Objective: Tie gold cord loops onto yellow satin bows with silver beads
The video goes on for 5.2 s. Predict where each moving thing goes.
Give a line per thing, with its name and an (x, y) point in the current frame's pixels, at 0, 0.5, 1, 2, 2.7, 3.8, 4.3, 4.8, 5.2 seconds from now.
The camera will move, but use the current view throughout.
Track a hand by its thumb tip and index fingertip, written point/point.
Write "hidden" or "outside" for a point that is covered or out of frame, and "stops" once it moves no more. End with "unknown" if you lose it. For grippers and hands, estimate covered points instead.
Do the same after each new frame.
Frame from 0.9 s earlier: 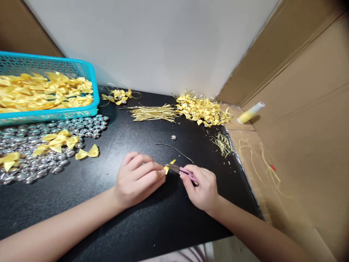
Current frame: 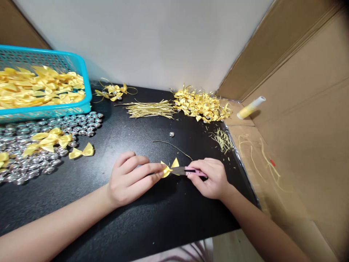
yellow satin bow: (170, 169) (170, 170) (169, 169) (170, 170) (153, 173) stops
pink thread snips: (189, 171) (189, 173) (189, 172) (190, 171) (197, 150) (257, 134) (205, 144) (198, 143) (196, 142)
silver bead: (172, 134) (172, 134) (172, 134) (172, 134) (172, 134) (172, 134) (172, 134) (150, 139) (127, 143)
gold cord piece: (174, 146) (174, 146) (174, 146) (174, 146) (173, 146) (228, 127) (182, 136) (184, 139) (184, 139)
left hand: (160, 171)/(156, 179) (159, 171)/(155, 181) (159, 170)/(156, 180) (160, 171)/(157, 180) (154, 159)/(153, 159) (199, 198)/(203, 173) (166, 141)/(165, 135) (157, 138)/(153, 139) (125, 148)/(131, 139)
right hand: (189, 173)/(189, 172) (189, 174)/(189, 173) (189, 174)/(190, 174) (191, 171)/(191, 171) (186, 157)/(194, 159) (228, 133)/(239, 142) (193, 148)/(201, 153) (195, 145)/(195, 146) (196, 145)/(193, 142)

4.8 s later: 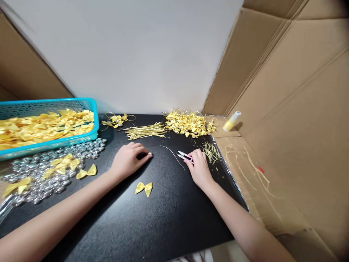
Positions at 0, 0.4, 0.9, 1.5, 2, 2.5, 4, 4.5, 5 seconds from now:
yellow satin bow: (145, 188) (145, 188) (144, 186) (145, 180) (146, 182) (147, 185) (145, 192) (147, 182) (148, 182)
silver bead: (144, 157) (125, 162) stops
needle with yellow thread: (227, 155) (227, 155) (227, 155) (227, 155) (227, 155) (227, 155) (227, 155) (227, 155) (238, 146)
left hand: (151, 156)/(148, 157) (123, 166)/(128, 158) (138, 187)/(144, 183) (140, 186)/(141, 181) (140, 181)/(140, 180) (143, 187)/(142, 184) unknown
right hand: (186, 159)/(186, 160) (187, 159)/(184, 157) (188, 157)/(185, 158) (145, 184)/(144, 181) (144, 189)/(151, 179) (143, 190)/(151, 180) (145, 189)/(147, 181) (242, 148)/(239, 148) (247, 141)/(247, 143)

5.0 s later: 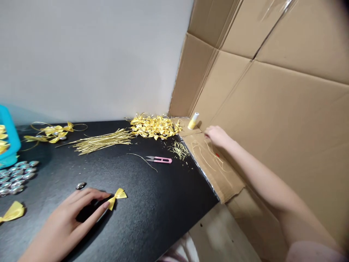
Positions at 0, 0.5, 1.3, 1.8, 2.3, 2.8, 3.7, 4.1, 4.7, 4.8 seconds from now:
yellow satin bow: (116, 197) (115, 198) hidden hidden (109, 207) (118, 197) (101, 126) (98, 132) stops
needle with yellow thread: (200, 140) (246, 108) (154, 141) (156, 144) (163, 159) (155, 178) (106, 168) (108, 180) (111, 179) (112, 180)
left hand: (109, 204)/(110, 201) (112, 205)/(112, 200) (156, 151)/(150, 169) (151, 165)/(162, 168) (162, 197)/(177, 215) (120, 199)/(117, 200) (100, 127)/(100, 132) (92, 131)/(86, 131) (92, 135)/(73, 139) (92, 136)/(74, 139)
right hand: (206, 135)/(206, 137) (254, 94)/(255, 99) (168, 92)/(173, 98) (166, 98)/(171, 104) (174, 99)/(180, 106) (143, 167)/(149, 167) (105, 128)/(116, 150) (109, 137)/(114, 156) (112, 137)/(108, 152) (111, 136)/(108, 152)

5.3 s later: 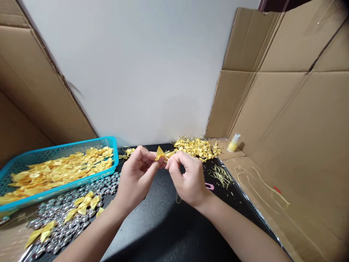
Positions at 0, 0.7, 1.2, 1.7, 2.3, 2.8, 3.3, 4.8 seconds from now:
needle with yellow thread: (177, 198) (176, 201) (180, 192) (185, 183) (173, 192) (181, 191) (178, 193) (173, 203)
left hand: (162, 160)/(154, 162) (161, 167)/(159, 170) (162, 165)/(159, 164) (164, 157)/(161, 157) (165, 162)/(162, 159) (162, 158)/(161, 160) (161, 162)/(157, 166) (160, 169)/(158, 167)
right hand: (173, 160)/(172, 174) (170, 164)/(167, 176) (169, 166)/(169, 180) (181, 150)/(177, 162) (169, 163)/(165, 172) (174, 161)/(176, 174) (172, 162)/(175, 176) (170, 169)/(165, 178)

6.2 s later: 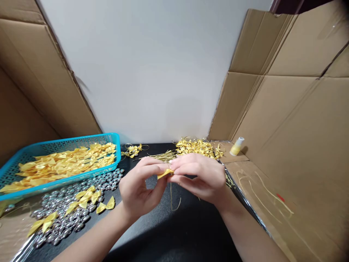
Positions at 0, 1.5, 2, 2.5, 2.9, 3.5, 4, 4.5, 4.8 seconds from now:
yellow satin bow: (166, 173) (181, 190) (161, 200) stops
silver bead: hidden hidden (143, 195) (162, 157) (169, 156) (173, 163) (168, 166) (153, 168) (144, 168)
needle with yellow thread: (172, 197) (209, 162) (183, 184) (179, 190) (183, 189) (185, 191) (177, 191) (161, 176) (153, 176)
left hand: (164, 174)/(166, 173) (175, 189)/(180, 191) (145, 200)/(146, 193) (161, 157)/(167, 166) (169, 157)/(167, 169) (175, 168)/(177, 165) (168, 166)/(171, 167) (146, 150)/(146, 155) (139, 149)/(140, 155)
right hand: (173, 181)/(170, 181) (231, 127)/(237, 125) (173, 160)/(174, 158) (168, 169)/(172, 168) (172, 169)/(176, 167) (174, 173)/(178, 174) (166, 172)/(170, 171) (161, 186)/(165, 185) (160, 195)/(159, 192)

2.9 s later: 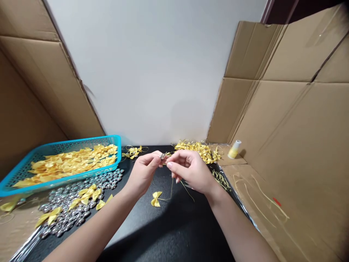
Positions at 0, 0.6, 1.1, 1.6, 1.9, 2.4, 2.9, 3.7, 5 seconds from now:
yellow satin bow: (156, 199) (156, 199) (156, 199) (156, 199) (156, 199) (156, 199) (156, 199) (156, 208) (112, 203)
silver bead: (162, 156) (165, 163) (160, 166) (147, 168) (138, 167) (148, 179) (153, 186) (153, 186) hidden
needle with yellow thread: (172, 187) (174, 189) (167, 189) (154, 175) (146, 174) (148, 172) (142, 169) (138, 174) (122, 173)
left hand: (161, 157)/(160, 169) (167, 168)/(169, 166) (160, 166)/(162, 167) (140, 151)/(140, 155) (134, 150)/(134, 155) (146, 155)/(147, 158) (128, 140)/(129, 141) (127, 134)/(121, 142) (121, 138)/(119, 144)
right hand: (162, 168)/(167, 167) (165, 173)/(168, 173) (158, 171)/(162, 170) (154, 185)/(158, 184) (155, 194)/(154, 192) (147, 181)/(145, 180) (151, 190)/(151, 188) (150, 194)/(150, 188) (147, 184)/(146, 173)

